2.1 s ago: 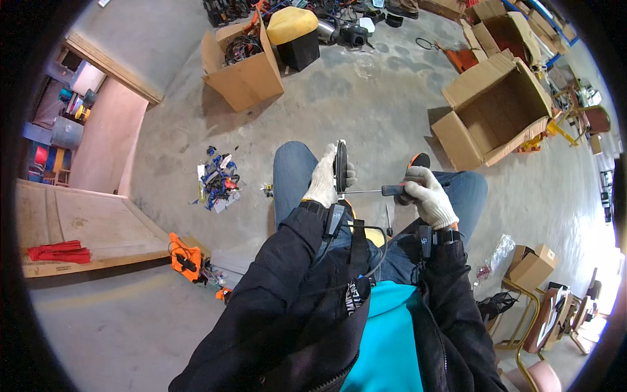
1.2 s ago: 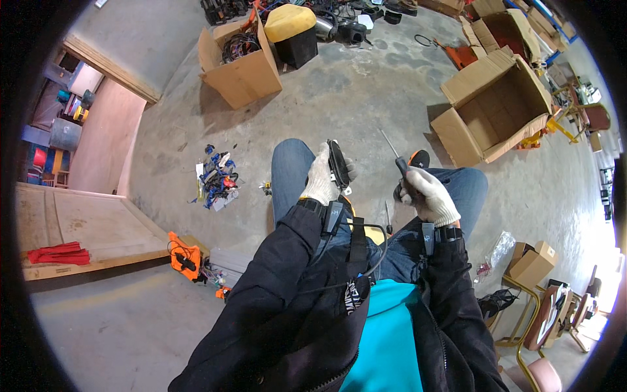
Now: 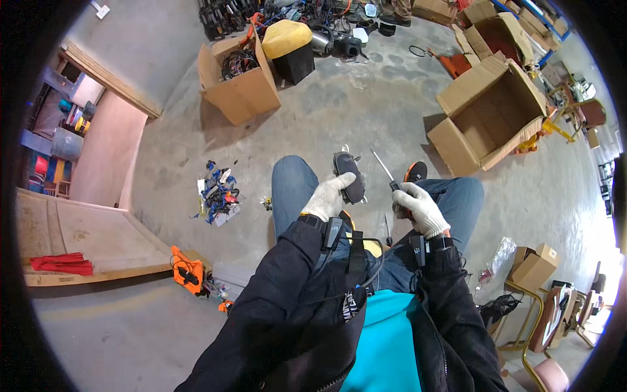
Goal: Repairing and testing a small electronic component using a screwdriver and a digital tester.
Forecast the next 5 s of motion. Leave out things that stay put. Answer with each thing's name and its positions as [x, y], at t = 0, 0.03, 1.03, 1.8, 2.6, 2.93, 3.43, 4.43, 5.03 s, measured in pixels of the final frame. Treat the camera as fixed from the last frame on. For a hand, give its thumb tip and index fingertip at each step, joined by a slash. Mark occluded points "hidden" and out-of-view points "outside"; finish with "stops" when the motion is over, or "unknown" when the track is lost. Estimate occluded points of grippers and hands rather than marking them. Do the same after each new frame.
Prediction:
small black electronic component with cable: [349, 177] [349, 177] [370, 185] [366, 193] [358, 174] [365, 166] [339, 162] [344, 176] [342, 178]
left hand: [349, 172]/[356, 169] [350, 173]/[356, 169] [365, 183]/[372, 178] [363, 186]/[374, 182] [359, 184]/[368, 162] [361, 171]/[373, 153] [346, 167]/[344, 159] [343, 174]/[344, 168] [344, 169]/[340, 164]
right hand: [397, 192]/[393, 193] [396, 193]/[393, 194] [388, 202]/[393, 187] [386, 209]/[390, 197] [395, 200]/[402, 194] [395, 195]/[402, 192] [396, 194]/[399, 188] [397, 191]/[396, 187] [400, 187]/[398, 184]

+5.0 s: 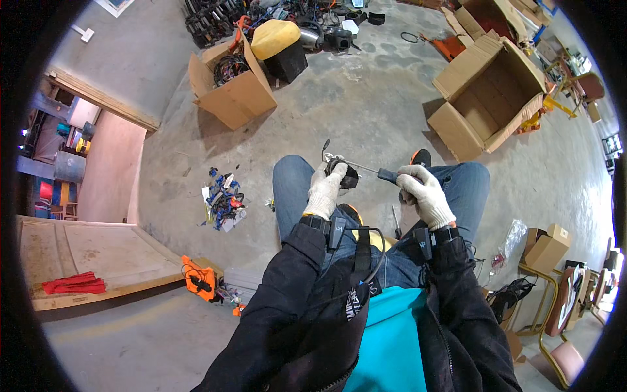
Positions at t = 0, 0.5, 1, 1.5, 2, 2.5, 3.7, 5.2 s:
right hand: [402, 178]/[400, 175] [404, 174]/[399, 181] [402, 175]/[398, 182] [406, 173]/[401, 177] [402, 178]/[401, 176] [413, 164]/[402, 177] [411, 171]/[404, 168] [410, 174]/[405, 171]

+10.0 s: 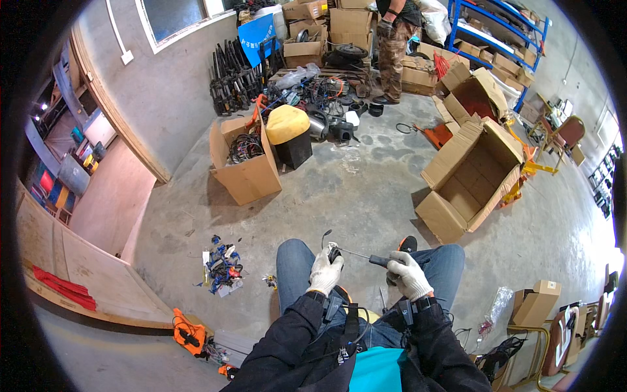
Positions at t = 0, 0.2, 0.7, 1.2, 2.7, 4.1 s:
screwdriver with black and red handle: [376, 260] [376, 262] [374, 259] [375, 259] [375, 262] [386, 250]
right hand: [391, 261]/[391, 254] [395, 256]/[388, 264] [390, 256]/[387, 256] [393, 254]/[389, 255] [390, 259]/[386, 260] [401, 252]/[394, 256]

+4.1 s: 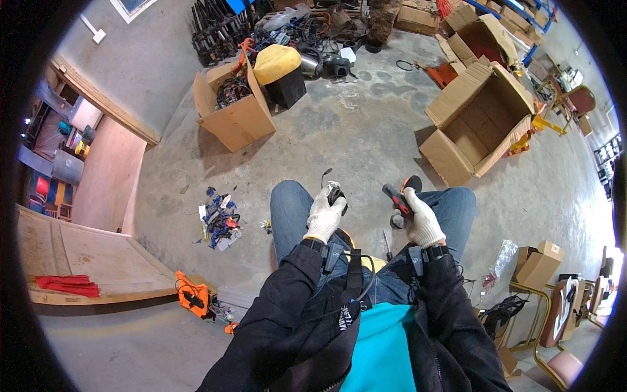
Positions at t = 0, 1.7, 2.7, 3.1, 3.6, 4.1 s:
small black electronic component with cable: [335, 195] [345, 205] [332, 197] [335, 197] [349, 205] [351, 204]
screwdriver with black and red handle: [389, 191] [380, 206] [391, 196] [392, 197] [381, 200] [379, 202]
left hand: [341, 199]/[335, 190] [351, 209]/[347, 206] [338, 198]/[333, 193] [342, 198]/[338, 194] [348, 198]/[348, 194] [343, 192]/[345, 192]
right hand: [405, 194]/[398, 198] [372, 216]/[375, 219] [379, 204]/[380, 205] [382, 201]/[384, 205] [369, 206]/[374, 209] [370, 209]/[372, 210]

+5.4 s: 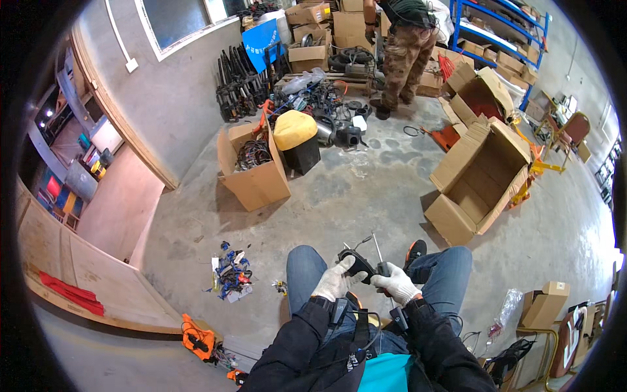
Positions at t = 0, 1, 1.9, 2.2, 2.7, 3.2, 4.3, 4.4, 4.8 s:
small black electronic component with cable: [358, 264] [341, 257] [334, 253] [335, 253] stops
left hand: [350, 257]/[353, 257] [349, 263]/[346, 254] [338, 258]/[335, 247] [339, 258]/[336, 247] [340, 258]/[338, 246] [343, 264]/[340, 249] [347, 266]/[342, 259] stops
right hand: [372, 279]/[376, 276] [385, 273]/[383, 270] [391, 277]/[387, 270] [390, 277]/[385, 271] [390, 275]/[383, 275] [393, 272]/[386, 282] [398, 263]/[391, 267] [399, 262]/[390, 273] [388, 273]/[390, 272]

